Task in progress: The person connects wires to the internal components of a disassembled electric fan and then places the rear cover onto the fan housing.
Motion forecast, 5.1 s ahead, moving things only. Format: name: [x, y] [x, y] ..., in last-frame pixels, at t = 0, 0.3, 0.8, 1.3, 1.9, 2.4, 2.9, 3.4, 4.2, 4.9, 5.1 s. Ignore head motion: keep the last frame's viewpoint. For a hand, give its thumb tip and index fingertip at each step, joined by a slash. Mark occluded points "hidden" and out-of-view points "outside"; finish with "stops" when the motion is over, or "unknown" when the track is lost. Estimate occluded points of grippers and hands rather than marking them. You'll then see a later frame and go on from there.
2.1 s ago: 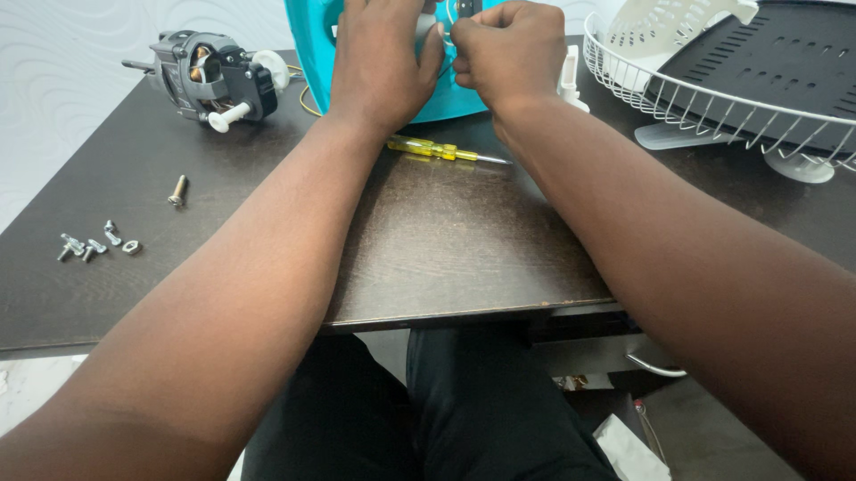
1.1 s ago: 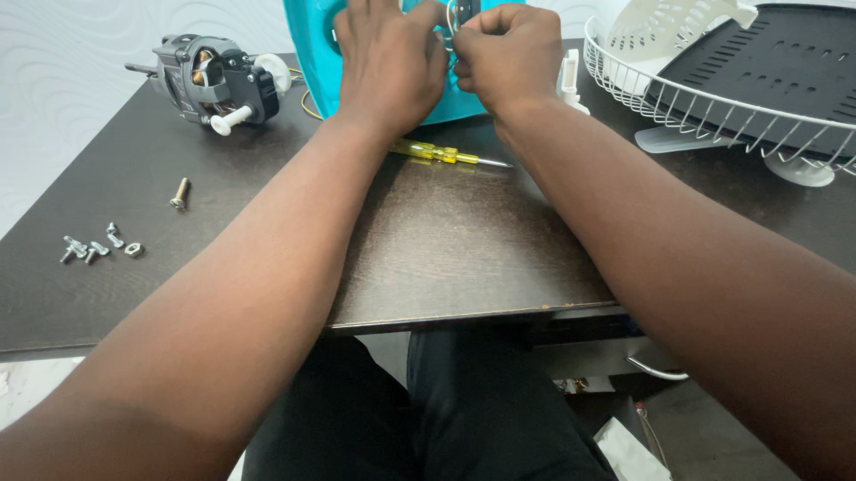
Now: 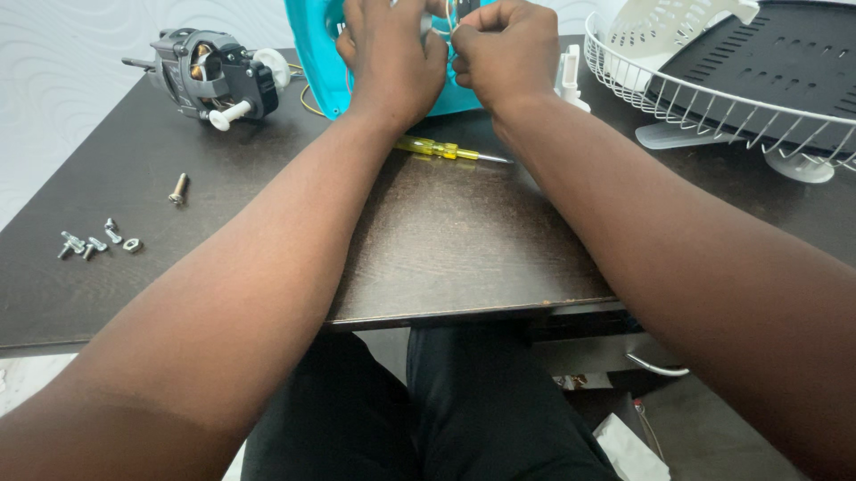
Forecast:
thin electrical wires: [449, 27] [451, 32] [446, 42] [441, 55] [441, 56] [440, 39] [443, 41] [453, 33] [452, 41] stops
left hand: [431, 43]/[438, 16] [425, 37]/[424, 1] [414, 29]/[394, 39] [428, 80]/[407, 73] [422, 70]/[412, 70] [425, 38]/[409, 44] [427, 33]/[413, 36] [451, 35]/[443, 20] [430, 45]/[426, 7] stops
right hand: [461, 33]/[460, 36] [470, 23]/[467, 31] [466, 25]/[471, 42] [452, 40]/[459, 66] [451, 40]/[455, 65] [452, 31]/[453, 59] [453, 22]/[448, 45] [462, 9]/[455, 25] [466, 23]/[466, 31] stops

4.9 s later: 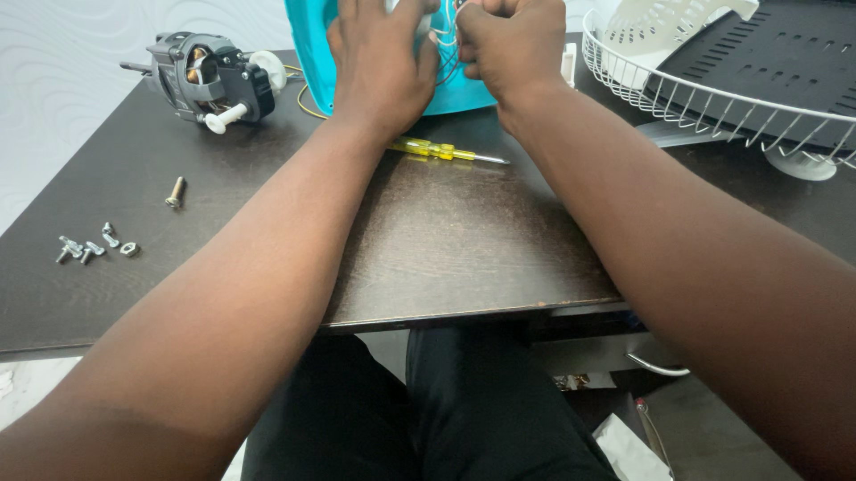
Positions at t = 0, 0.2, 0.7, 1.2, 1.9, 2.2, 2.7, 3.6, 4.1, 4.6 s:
right hand: [463, 16]/[470, 26] [465, 15]/[469, 24] [459, 25]/[464, 14] [460, 19]/[466, 10] [459, 12]/[469, 19] [459, 3]/[471, 20] [457, 8]/[469, 19] [464, 8]/[466, 8] [456, 7]/[464, 10] [458, 14]/[461, 15]

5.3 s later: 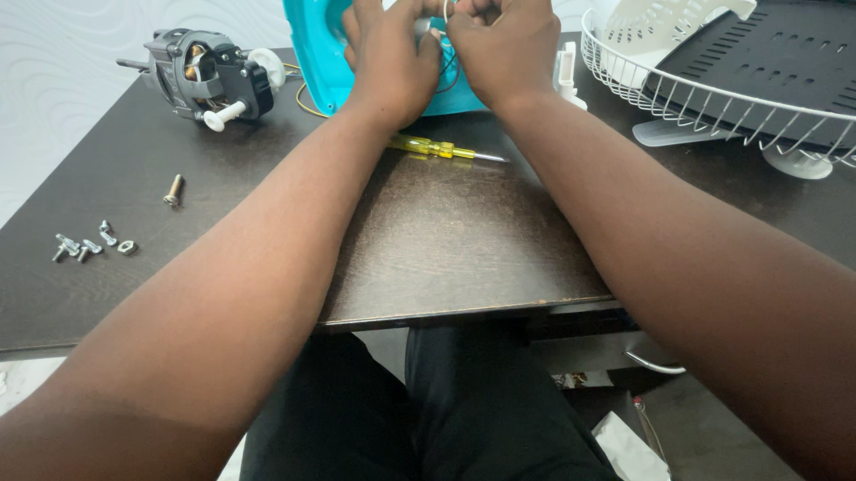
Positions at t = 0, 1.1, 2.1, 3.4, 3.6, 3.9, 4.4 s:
left hand: [432, 43]/[435, 9] [406, 19]/outside [383, 9]/outside [365, 2]/outside [365, 3]/outside [367, 1]/outside outside
right hand: [460, 10]/[467, 14] outside outside [482, 8]/[494, 40] [496, 5]/[504, 42] [492, 4]/[501, 44] outside/[494, 34]

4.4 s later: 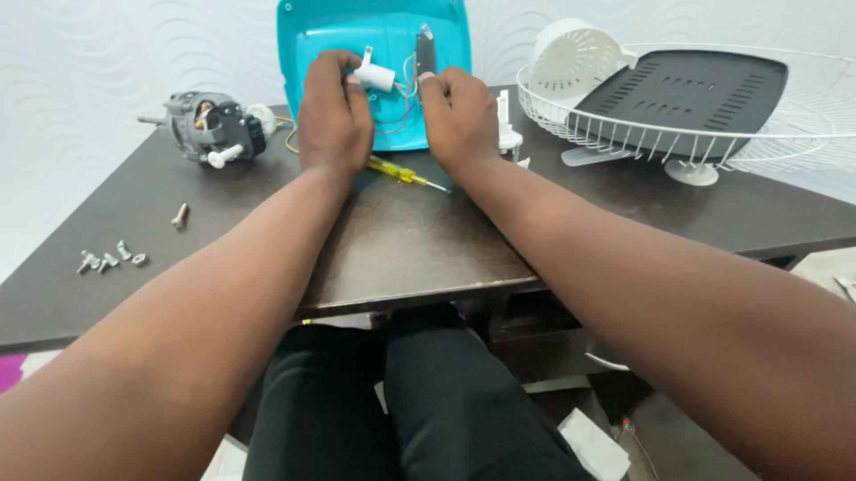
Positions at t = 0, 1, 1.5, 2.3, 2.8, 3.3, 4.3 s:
black vented cover plate: [685, 103] [685, 103] [679, 100] [680, 35] [569, 34] [501, 48] [458, 86]
left hand: [352, 79]/[351, 63] [549, 46]/[557, 31] [604, 112]/[597, 112] [658, 48]/[651, 40] [545, 37]/[544, 33] [408, 66]/[410, 57] [336, 51]/[368, 62]
right hand: [426, 75]/[433, 100] [685, 82]/[731, 81] [712, 103]/[748, 108] unknown

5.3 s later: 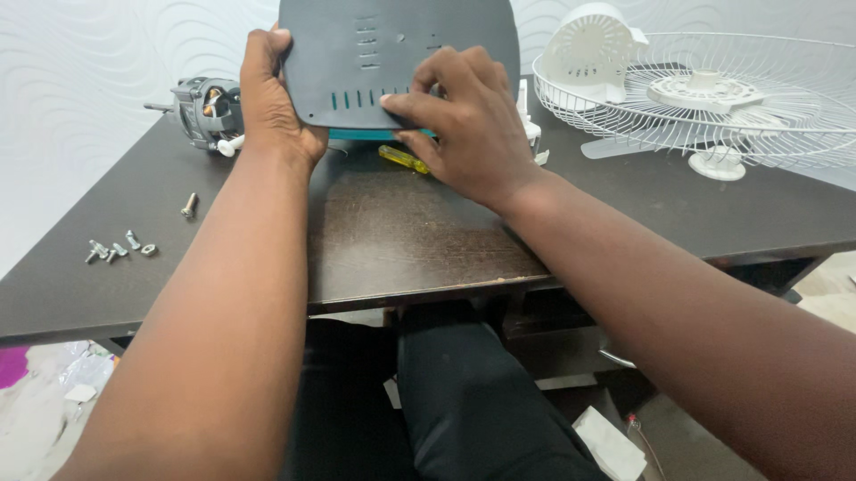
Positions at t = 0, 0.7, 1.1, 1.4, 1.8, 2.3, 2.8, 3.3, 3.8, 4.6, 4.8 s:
black vented cover plate: [399, 40] [388, 46] [385, 59] [382, 57] [385, 58] [389, 60] [401, 51] [404, 49] [409, 38] [388, 41] [384, 41]
left hand: [279, 32]/[306, 11] [272, 33]/[285, 16] [280, 34]/[276, 32] [283, 38]/[269, 27] [299, 49]/[269, 27] [300, 48]/[274, 26] [296, 34]/[313, 24] [296, 30]/[320, 23] [292, 32]/[312, 22] [283, 40]/[303, 33] [278, 39]/[299, 33]
right hand: [395, 136]/[388, 109] [448, 49]/[503, 17] [447, 64]/[490, 25] [451, 63]/[489, 17] [456, 60]/[493, 10] [459, 56]/[491, 26] [478, 50]/[498, 23] [478, 49]/[498, 24] [480, 46]/[495, 44] [463, 66]/[482, 23] [456, 98]/[466, 40]

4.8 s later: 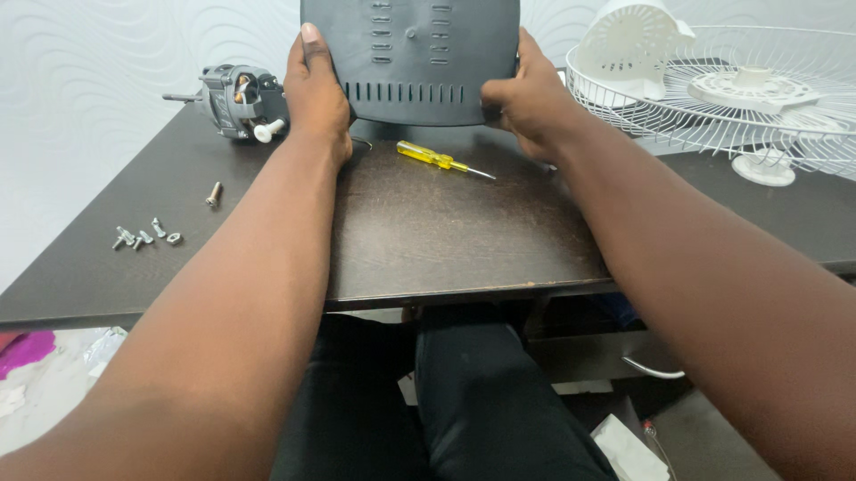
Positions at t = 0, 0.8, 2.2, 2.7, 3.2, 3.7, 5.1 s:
teal plastic fan base housing: hidden [408, 102] [328, 60] [330, 68] [335, 49] [327, 42] [303, 15]
black vented cover plate: [411, 33] [427, 21] [437, 38] [445, 30] [450, 28] [440, 31] [421, 33]
left hand: [304, 31]/[325, 24] [321, 23]/[341, 22] [311, 28]/[361, 28] [312, 32]/[349, 35] [317, 23]/[365, 35] [348, 25]/[354, 54] [295, 27]/[339, 41]
right hand: [484, 94]/[495, 33] [500, 50]/[507, 52] [539, 40]/[507, 57] [546, 33]/[505, 49] [553, 36]/[518, 62] [549, 36]/[517, 56] [533, 33]/[515, 44]

